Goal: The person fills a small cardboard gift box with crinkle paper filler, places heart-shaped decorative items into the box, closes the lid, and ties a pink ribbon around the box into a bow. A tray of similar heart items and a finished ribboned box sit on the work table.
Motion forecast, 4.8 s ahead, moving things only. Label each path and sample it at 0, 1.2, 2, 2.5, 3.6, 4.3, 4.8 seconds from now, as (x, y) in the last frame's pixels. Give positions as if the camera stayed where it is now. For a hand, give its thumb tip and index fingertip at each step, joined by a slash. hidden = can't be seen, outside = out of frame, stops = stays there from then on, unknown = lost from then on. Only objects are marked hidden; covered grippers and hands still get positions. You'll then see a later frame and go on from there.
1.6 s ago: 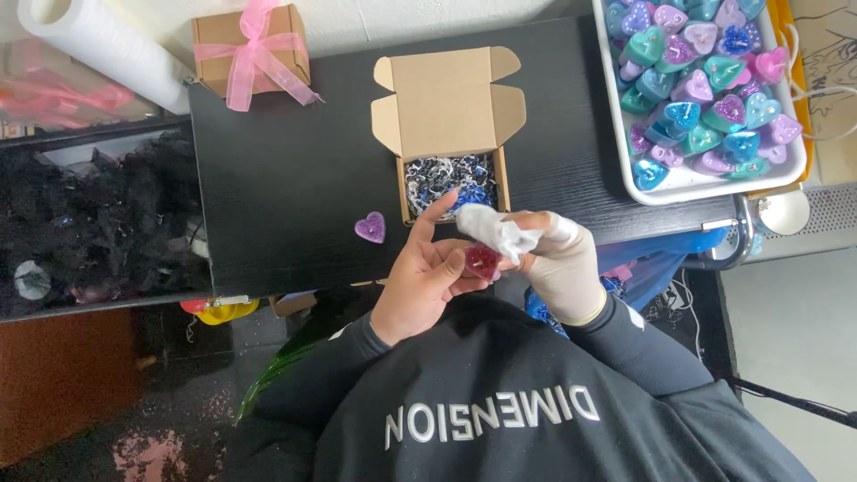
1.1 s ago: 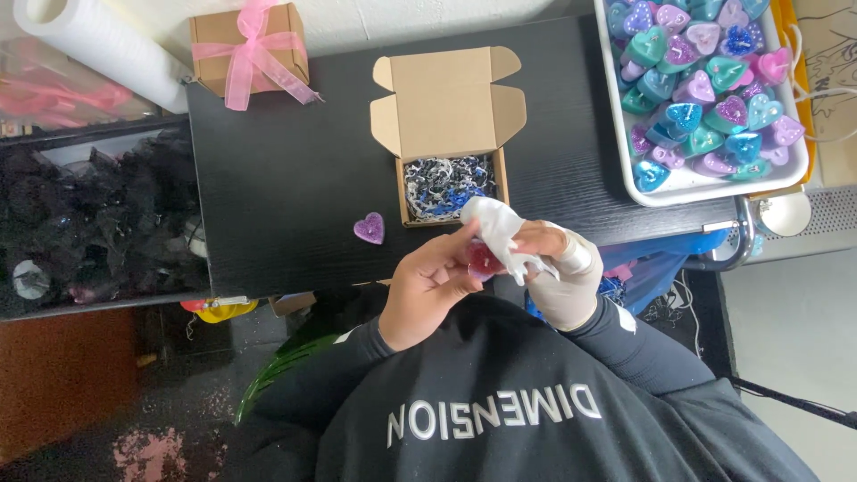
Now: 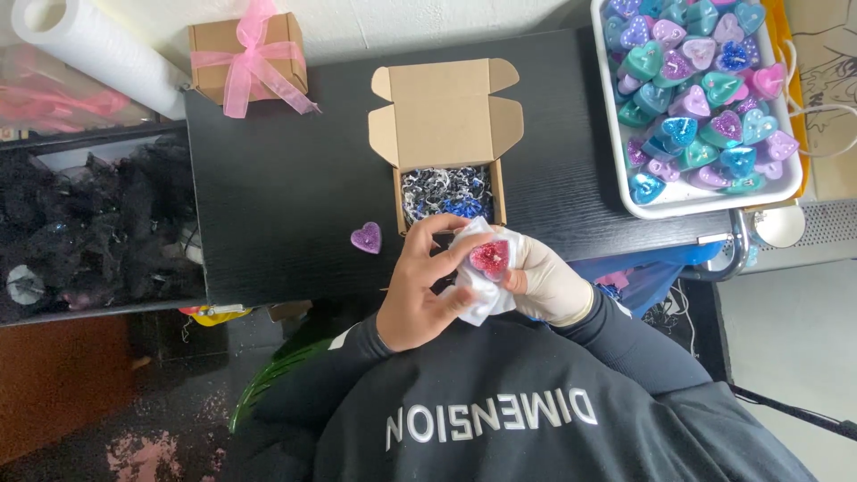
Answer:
red heart-shaped candle: (490, 258) (348, 256) (366, 249) (365, 245) (380, 238) stops
white wipe: (482, 274) (569, 177) (598, 138) (603, 152) (614, 147) stops
left hand: (486, 300)/(486, 239) (350, 271)/(341, 235) (363, 266)/(355, 230) (363, 263)/(356, 228) (173, 204)/(137, 177) (111, 191)/(100, 185) (152, 199)/(143, 180)
right hand: (508, 279)/(469, 243) (553, 214)/(544, 179) (574, 178)/(583, 136) (560, 191)/(564, 148) (534, 196)/(524, 188) (546, 189)/(542, 177) (545, 189)/(534, 181)

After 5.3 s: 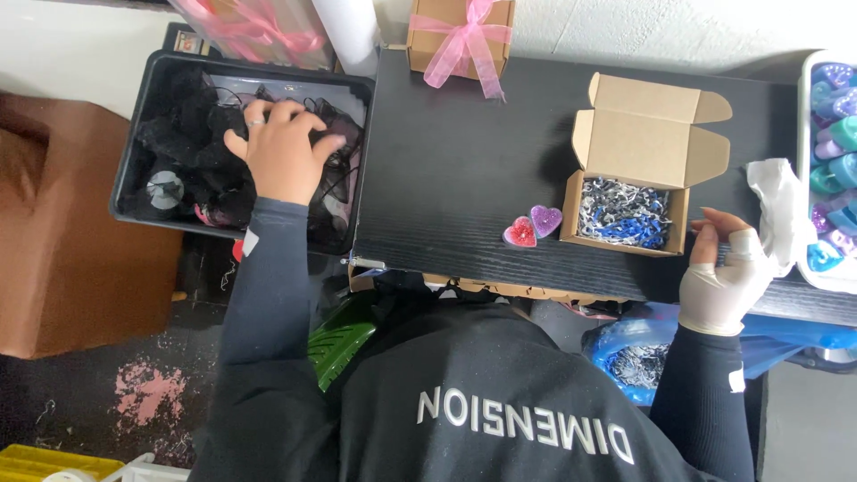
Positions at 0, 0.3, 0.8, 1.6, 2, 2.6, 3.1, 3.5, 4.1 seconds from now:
black organza pouch: hidden hidden (316, 150) (629, 253) (587, 272) (595, 254) (590, 268) (585, 282) (580, 280)
left hand: (335, 142)/(319, 137) (324, 146)/(315, 147) (256, 131)/(310, 108) (499, 222)/(521, 208) (573, 270)/(563, 262) (584, 261)/(572, 262) (567, 271)/(548, 254) (611, 336)/(598, 251) (555, 292)/(571, 243)
right hand: (712, 231)/(705, 222) (715, 232)/(707, 223) (745, 248)/(735, 240) (634, 255)/(628, 248) (604, 280)/(591, 259) (615, 281)/(612, 272) (638, 259)/(633, 255) (586, 286)/(596, 285) (598, 277)/(605, 265)

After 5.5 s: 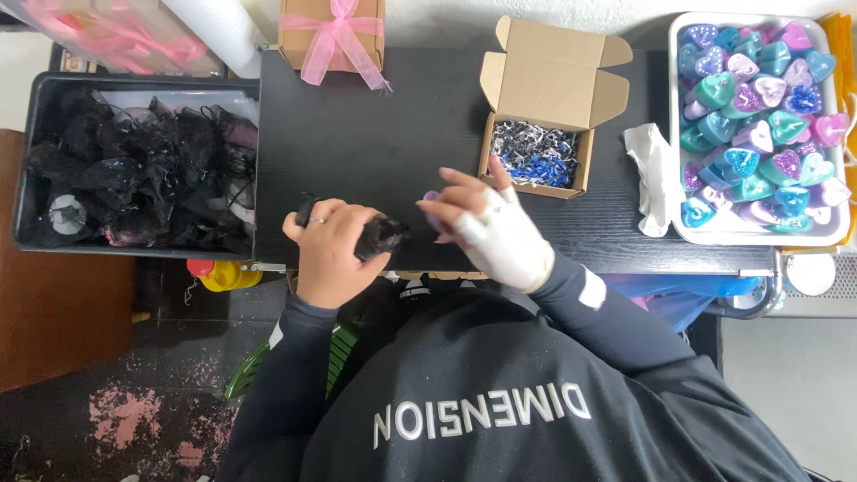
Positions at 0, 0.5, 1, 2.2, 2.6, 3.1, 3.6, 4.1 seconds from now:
red heart-shaped candle: hidden (535, 254) (513, 242) (480, 243) (495, 248) (490, 254) (493, 247) (485, 245)
black organza pouch: (380, 237) (484, 255) (488, 242) (489, 238) (495, 239) (492, 237) (501, 238) (510, 245)
black organza pouch: (305, 210) (427, 220) (427, 209) (422, 208) (424, 205) (421, 206) (434, 211) (440, 211)
left hand: (387, 250)/(378, 219) (483, 271)/(489, 239) (490, 264)/(494, 222) (495, 252)/(489, 209) (491, 234)/(493, 214) (478, 219)/(476, 217) (509, 267)/(500, 204) (491, 254)/(505, 211)
right hand: (440, 237)/(421, 209) (520, 277)/(526, 233) (494, 279)/(515, 224) (488, 238)/(501, 230) (504, 227)/(513, 219) (503, 229)/(507, 203) (513, 262)/(521, 214) (553, 257)/(556, 229)

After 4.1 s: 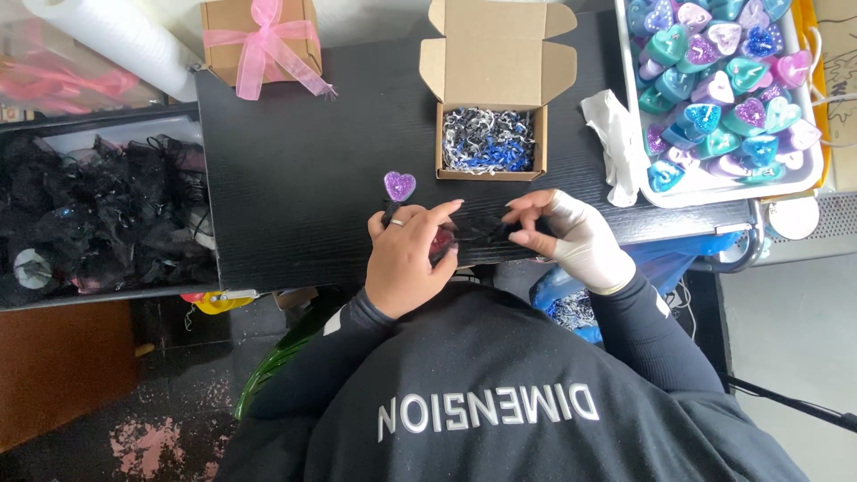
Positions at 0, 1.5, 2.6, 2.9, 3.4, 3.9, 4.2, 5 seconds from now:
red heart-shaped candle: (441, 241) (449, 249) (446, 257) (452, 259) (516, 145) (497, 171) (497, 177) (496, 182)
open cardboard box with crinkle paper: (491, 108) (491, 108) (491, 108) (491, 108) (489, 113) (483, 135) (485, 144) (482, 150)
black organza pouch: (469, 236) (468, 245) (448, 253) (454, 256) (517, 143) (498, 172) (496, 178) (495, 184)
black organza pouch: (390, 213) hidden (394, 229) (390, 225) (376, 185) (375, 205) (381, 204) (387, 165)
left hand: (451, 248)/(456, 203) (456, 256)/(459, 237) (452, 257)/(443, 219) (462, 253)/(452, 218) (464, 195)/(465, 166) (460, 215)/(465, 195) (470, 219)/(466, 204) (487, 220)/(452, 211)
right hand: (516, 240)/(516, 211) (568, 224)/(573, 236) (473, 252)/(461, 214) (466, 248)/(446, 214) (532, 136)/(532, 95) (505, 163)/(500, 137) (504, 176)/(497, 156) (499, 205)/(500, 172)

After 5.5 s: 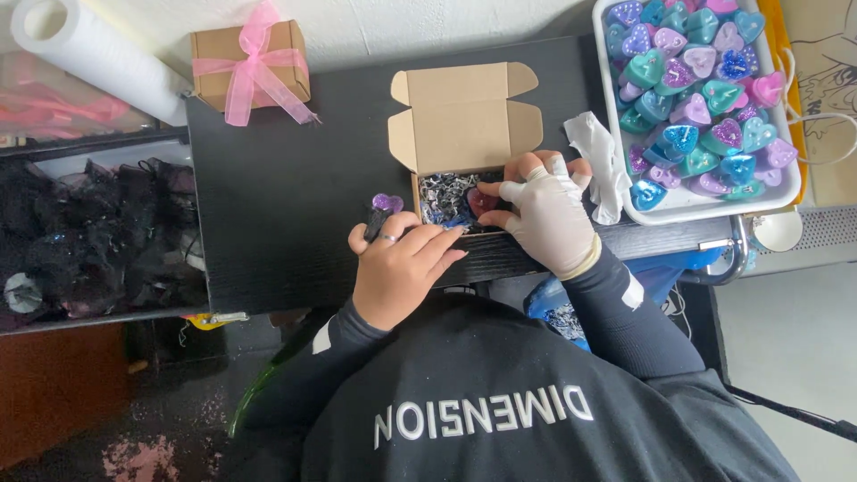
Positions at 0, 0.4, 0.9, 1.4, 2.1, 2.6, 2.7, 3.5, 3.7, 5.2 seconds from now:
red heart-shaped candle: (482, 201) (484, 200) (447, 213) stops
open cardboard box with crinkle paper: (467, 171) (469, 171) (456, 172) (456, 172) (456, 172) (456, 172) (456, 172) (456, 172) (456, 173) (491, 148)
black organza pouch: (481, 202) (483, 202) (449, 213) stops
black organza pouch: (375, 224) (383, 212) (382, 247) (406, 269) (447, 259) (433, 267) (439, 280) (429, 267) (428, 273) (366, 244)
left hand: (464, 254)/(455, 232) (471, 249)/(451, 236) (393, 289)/(390, 226) (355, 305)/(385, 226) (423, 270)/(410, 238) (408, 269)/(389, 238) (409, 274)/(393, 242) (404, 284)/(385, 262) (402, 290)/(378, 264) (381, 248)/(346, 203)
right hand: (484, 224)/(485, 187) (488, 227)/(487, 187) (465, 260)/(472, 232) (414, 273)/(423, 256) (488, 231)/(495, 232) (497, 234)/(486, 215) (483, 270)/(464, 214) (471, 258)/(462, 216) (459, 276)/(447, 210) (495, 223)/(504, 214)

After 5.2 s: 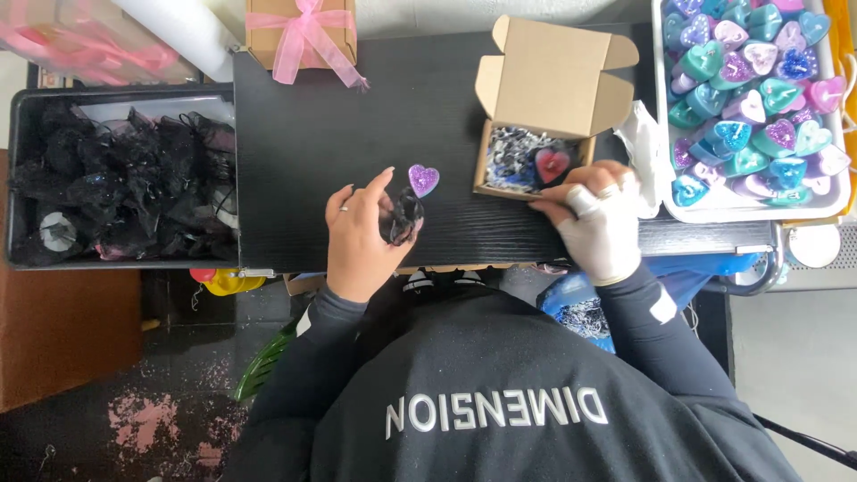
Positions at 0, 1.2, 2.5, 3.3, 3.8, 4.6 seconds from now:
purple heart-shaped candle: (423, 179) (474, 215) (488, 234) (474, 230) (483, 238) (485, 230)
black organza pouch: (403, 217) (404, 226) (475, 240) (486, 223) (501, 235) (491, 242)
left hand: (416, 223)/(389, 172) (422, 234)/(389, 174) (487, 254)/(488, 191) (496, 252)/(480, 180) (486, 253)/(497, 193) (496, 278)/(490, 266)
right hand: (535, 208)/(548, 198) (462, 234)/(472, 190) (485, 268)/(494, 220) (502, 225)/(500, 195) (535, 236)/(532, 216) (503, 249)/(508, 237)

